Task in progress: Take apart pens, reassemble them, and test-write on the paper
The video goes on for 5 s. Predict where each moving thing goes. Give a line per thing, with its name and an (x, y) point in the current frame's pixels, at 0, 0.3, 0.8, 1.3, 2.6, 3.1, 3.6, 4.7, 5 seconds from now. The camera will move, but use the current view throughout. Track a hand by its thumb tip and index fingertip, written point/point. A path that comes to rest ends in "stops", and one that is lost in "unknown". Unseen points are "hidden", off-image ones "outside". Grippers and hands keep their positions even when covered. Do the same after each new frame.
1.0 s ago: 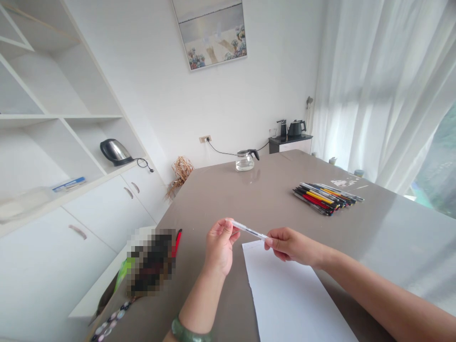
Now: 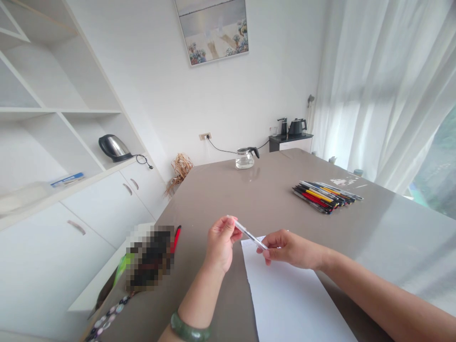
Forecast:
clear pen barrel: (262, 246) (275, 259) stops
white pen grip section: (239, 226) (245, 229) (237, 224) (229, 221) (222, 228) stops
small metal spring: hidden hidden hidden (244, 235) (248, 227) stops
left hand: (233, 220)/(235, 222) (239, 222)/(243, 222) (230, 218)/(235, 213) (223, 216)/(227, 213) (223, 234)/(219, 237) (223, 232)/(217, 235) (220, 232)/(216, 236) (223, 228)/(215, 232) (246, 226)/(247, 225)
right hand: (265, 253)/(262, 259) (263, 247)/(259, 253) (264, 248)/(258, 247) (266, 252)/(259, 253) (267, 245)/(262, 247) stops

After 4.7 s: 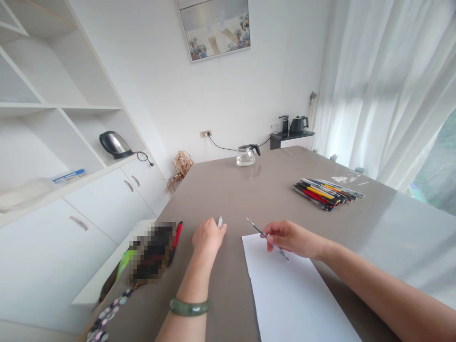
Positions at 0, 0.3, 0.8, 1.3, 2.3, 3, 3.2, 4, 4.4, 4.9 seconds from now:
black ink refill: (261, 232) (261, 233) (260, 236) (264, 234) (272, 231) (270, 229) stops
small metal spring: (250, 221) (251, 220) (251, 226) (233, 217) hidden hidden hidden hidden hidden hidden
left hand: (224, 224)/(216, 227) (247, 221)/(249, 220) (249, 221)/(253, 222) (233, 215)/(235, 221) (211, 223)/(210, 226) (223, 230)/(224, 229) (223, 229)/(225, 231) (230, 222)/(228, 225) stops

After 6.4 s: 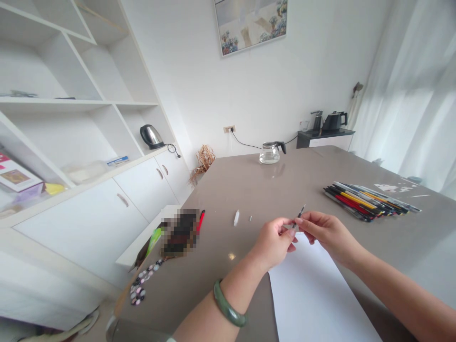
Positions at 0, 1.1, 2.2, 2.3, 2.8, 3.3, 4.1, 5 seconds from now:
clear pen barrel: (286, 231) (241, 219) (262, 221) (264, 221) (295, 210) (291, 230) (275, 219) (261, 211)
black ink refill: (298, 218) (271, 214) stops
black pen click button: hidden hidden hidden hidden hidden (297, 224) (293, 222) (279, 217)
left hand: (297, 230)/(299, 225) (241, 205)/(241, 201) (260, 214)/(259, 215) (269, 221)/(267, 219) (261, 210)/(268, 213) (286, 235)/(287, 244) (274, 222)/(277, 226) (264, 216)/(265, 219)
right hand: (301, 221)/(303, 232) (271, 207)/(272, 206) (272, 201)/(273, 210) (278, 205)/(274, 213) (310, 212)/(308, 214) (300, 220)/(294, 224) (300, 219)/(294, 221) (280, 215)/(278, 217)

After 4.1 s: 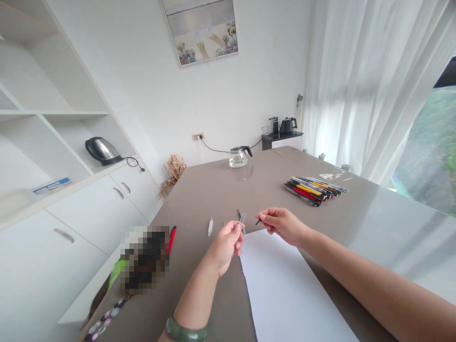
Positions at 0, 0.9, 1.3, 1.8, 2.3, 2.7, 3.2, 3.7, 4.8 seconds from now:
clear pen barrel: (242, 222) (229, 217) (240, 223) (261, 203) (254, 233) (232, 222) (233, 223) (235, 223) (276, 210)
black pen click button: (258, 221) (249, 218) stops
left hand: (240, 225)/(245, 228) (231, 222)/(234, 224) (237, 225)/(241, 232) (224, 216)/(237, 219) (250, 233)/(255, 239) (231, 221)/(237, 223) (233, 223)/(238, 224) (233, 223)/(236, 224) (280, 297)/(285, 264)
right hand: (263, 218)/(258, 220) (249, 216)/(248, 218) (245, 210)/(243, 218) (270, 203)/(270, 207) (262, 214)/(257, 227) (267, 210)/(266, 211) (256, 216)/(258, 216) (252, 206)/(254, 215) (278, 201)/(282, 205)

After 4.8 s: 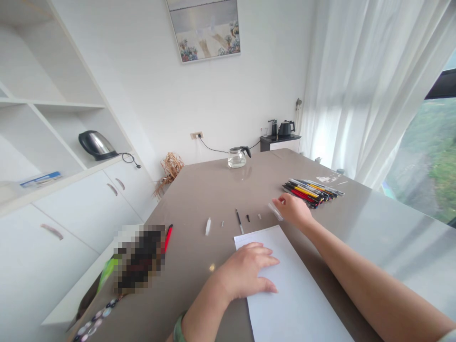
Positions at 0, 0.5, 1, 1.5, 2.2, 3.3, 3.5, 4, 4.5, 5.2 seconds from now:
clear pen barrel: (275, 211) (275, 211) (275, 211) (275, 211) (276, 209) (235, 226) (237, 227) (238, 229) (245, 235) (246, 237)
small translucent pen cam: (259, 216) (259, 216) (259, 216) (259, 216) (259, 216) (259, 216) (259, 216) (261, 217) (255, 214) (251, 224)
left hand: (280, 296)/(284, 264) (252, 278)/(242, 259) (251, 278)/(241, 259) (251, 275)/(240, 258) (250, 271)/(240, 259) (235, 220)/(240, 226) (237, 222)/(242, 228) (236, 222)/(244, 229) (246, 228)/(253, 234) (248, 229)/(255, 239)
right hand: (277, 202)/(281, 206) (280, 249)/(284, 256) (276, 244)/(279, 252) (274, 235)/(280, 241) (280, 214)/(286, 217) (267, 211)/(264, 215) (263, 215)/(259, 212) (263, 216)/(265, 218) (261, 213)/(256, 212) (258, 223)/(250, 224)

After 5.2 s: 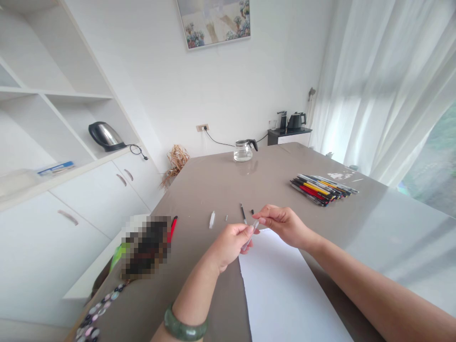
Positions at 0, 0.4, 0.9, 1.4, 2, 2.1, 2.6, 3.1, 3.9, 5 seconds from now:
clear pen barrel: (251, 234) (247, 231) (231, 219) (236, 222) (245, 226) (246, 226) (245, 228) (231, 219) (224, 217) (246, 234)
black ink refill: (243, 214) (243, 214) (243, 214) (243, 214) (243, 214) (243, 214) (243, 214) (243, 214) (243, 210) (262, 217)
black pen click button: (252, 212) (252, 212) (252, 212) (252, 212) (248, 208) (249, 209) (246, 217) (233, 228) hidden hidden
left hand: (253, 226)/(260, 236) (248, 223)/(256, 228) (232, 212)/(236, 215) (235, 215)/(242, 219) (245, 222)/(251, 226) (246, 222)/(252, 226) (245, 222)/(252, 228) (231, 212)/(237, 213) (224, 210)/(230, 212) (250, 229)/(252, 239)
right hand: (264, 220)/(255, 220) (264, 214)/(257, 214) (253, 211)/(256, 212) (254, 210)/(254, 212) (251, 204)/(249, 205) (253, 204)/(250, 205) (251, 212)/(247, 214) (255, 208)/(252, 210) (248, 214)/(247, 215) (265, 218)/(260, 220)

